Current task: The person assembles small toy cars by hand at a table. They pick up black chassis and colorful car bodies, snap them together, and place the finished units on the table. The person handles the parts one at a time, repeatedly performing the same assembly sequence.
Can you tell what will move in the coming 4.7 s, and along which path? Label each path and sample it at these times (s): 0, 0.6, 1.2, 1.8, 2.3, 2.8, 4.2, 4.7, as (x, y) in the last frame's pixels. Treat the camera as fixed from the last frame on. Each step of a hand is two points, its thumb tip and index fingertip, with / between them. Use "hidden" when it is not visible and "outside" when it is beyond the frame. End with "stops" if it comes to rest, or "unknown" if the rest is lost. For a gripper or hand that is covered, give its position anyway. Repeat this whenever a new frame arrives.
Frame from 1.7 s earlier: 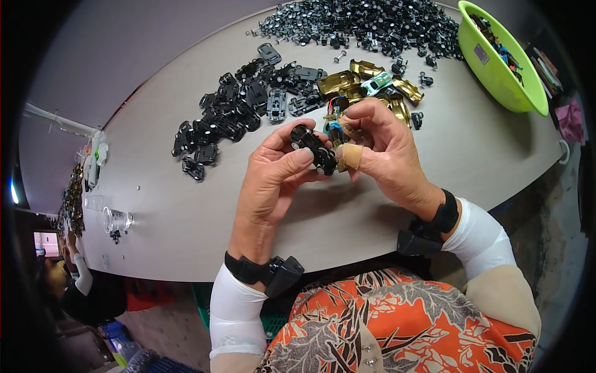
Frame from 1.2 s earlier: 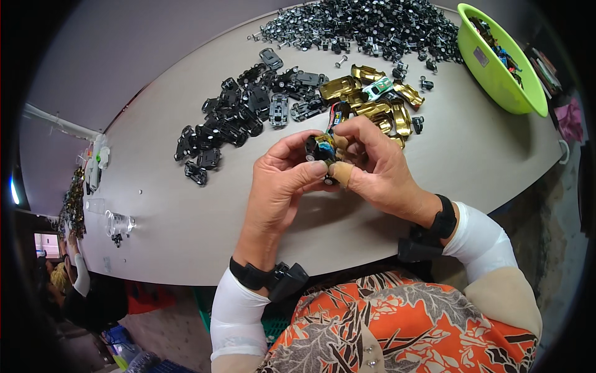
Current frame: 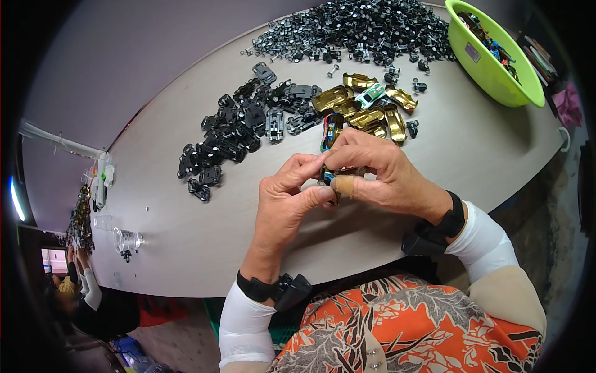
black toy car chassis: (327, 184) (326, 178) (320, 189) (316, 181) (325, 183) (325, 193) (173, 219) (173, 219)
black toy car chassis: (198, 190) (198, 190) (198, 190) (198, 190) (198, 190) (198, 190) (296, 173) (324, 189)
multicolored gold car body: (332, 129) (332, 129) (332, 129) (332, 129) (332, 129) (332, 129) (323, 149) (342, 134)
left hand: (331, 192)/(330, 154) (331, 191)/(332, 163) (336, 196)/(336, 182) (316, 182)/(313, 161) (329, 188)/(334, 175) (333, 201)/(339, 190) (288, 160)/(285, 150) (343, 146)/(328, 140)
right hand: (340, 182)/(333, 172) (348, 169)/(347, 169) (346, 184)/(342, 179) (347, 175)/(341, 166) (353, 178)/(346, 173) (346, 194)/(342, 187) (336, 150)/(323, 141) (354, 133)/(352, 124)

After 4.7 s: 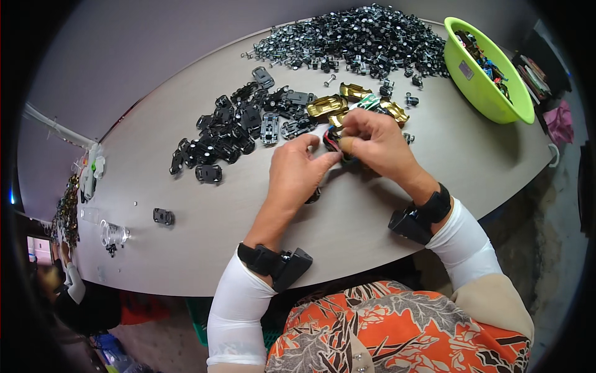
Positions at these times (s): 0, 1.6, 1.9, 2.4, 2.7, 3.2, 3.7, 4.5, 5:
black toy car chassis: (313, 194) (282, 182) (268, 180) (300, 188) (311, 196) (315, 201) (306, 171) (298, 140) (322, 154)
multicolored gold car body: (334, 141) (303, 153) (271, 139) (317, 151) (331, 151) (333, 157) (327, 157) (331, 159) (332, 156)
gold car body: hidden (341, 146) (338, 143) (330, 138) stops
left hand: (333, 154)/(319, 147) (304, 144)/(297, 134) (282, 140)/(273, 127) (312, 142)/(315, 143) (321, 142)/(334, 161) (328, 153)/(339, 181) (303, 154)/(300, 143) (287, 139)/(297, 120) (323, 170)/(316, 157)
right hand: (345, 141)/(344, 132) (352, 140)/(348, 125) (355, 138)/(351, 125) (337, 165)/(335, 142) (338, 151)/(340, 126) (331, 170)/(331, 141) (339, 171)/(340, 146) (337, 171)/(337, 147) (338, 169)/(334, 143)

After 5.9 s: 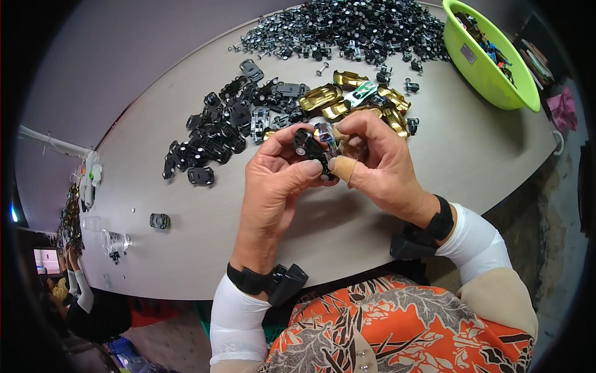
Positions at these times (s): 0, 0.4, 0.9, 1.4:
black toy car chassis: (314, 154) (318, 160) (324, 158) (328, 161)
multicolored gold car body: (327, 138) (322, 147) (327, 149) (331, 152)
left hand: (318, 163)/(311, 127) (323, 166)/(316, 131) (326, 163)/(325, 133) (321, 161)/(325, 138)
right hand: (336, 162)/(339, 135) (332, 168)/(325, 133) (338, 171)/(331, 146) (340, 167)/(333, 145)

